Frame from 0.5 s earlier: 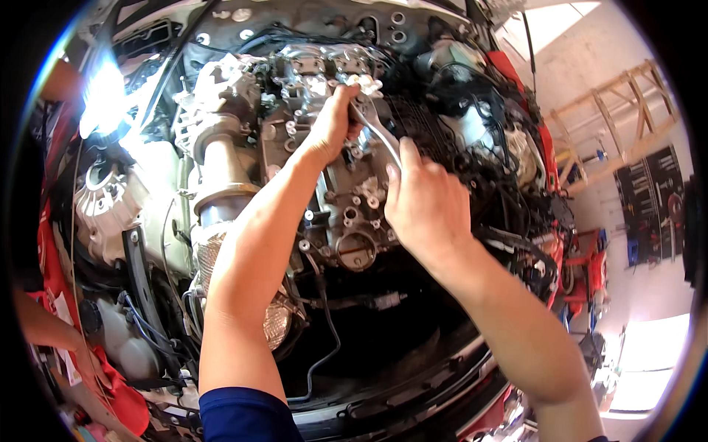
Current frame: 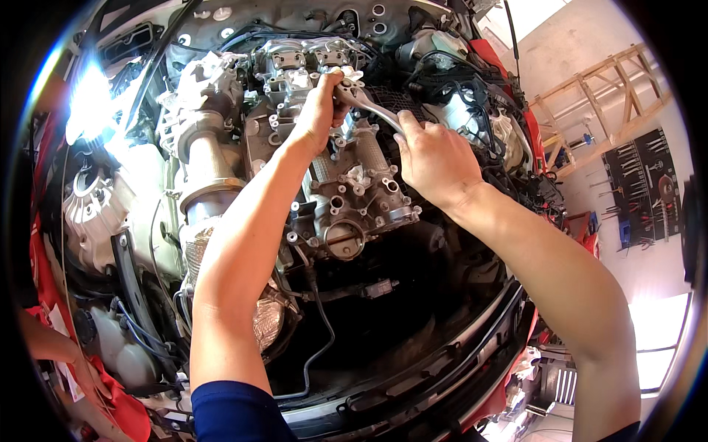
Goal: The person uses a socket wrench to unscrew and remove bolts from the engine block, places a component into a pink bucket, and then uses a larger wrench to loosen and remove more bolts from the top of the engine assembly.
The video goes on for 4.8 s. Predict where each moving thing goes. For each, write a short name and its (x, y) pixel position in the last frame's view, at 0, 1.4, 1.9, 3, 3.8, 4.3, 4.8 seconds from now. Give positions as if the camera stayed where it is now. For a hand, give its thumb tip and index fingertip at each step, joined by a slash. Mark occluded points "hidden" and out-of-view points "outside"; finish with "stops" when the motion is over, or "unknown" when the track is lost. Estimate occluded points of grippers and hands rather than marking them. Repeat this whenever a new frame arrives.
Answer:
silver ratchet socket wrench: (387, 115) (404, 116) (392, 143) (419, 104) (408, 91) (406, 71) (417, 111)
left hand: (334, 71)/(340, 107) (341, 92)/(361, 114) (339, 99)/(353, 122) (361, 99)/(359, 87) (354, 102)/(356, 98) (348, 77)/(346, 69) (367, 118)/(363, 109)
right hand: (411, 146)/(410, 128) (431, 132)/(426, 112) (422, 176)/(413, 144) (441, 134)/(431, 108) (431, 108)/(419, 82) (425, 89)/(419, 67) (435, 134)/(427, 108)

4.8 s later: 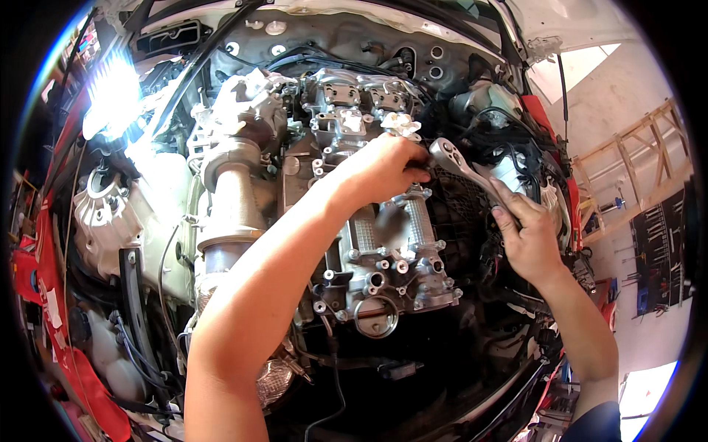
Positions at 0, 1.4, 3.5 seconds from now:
silver ratchet socket wrench: (481, 181) (462, 192) (477, 205)
left hand: (425, 179)/(422, 167) (446, 114)/(454, 144) (435, 180)/(436, 176)
right hand: (496, 211)/(493, 180) (466, 215)/(484, 219) (493, 244)/(497, 216)

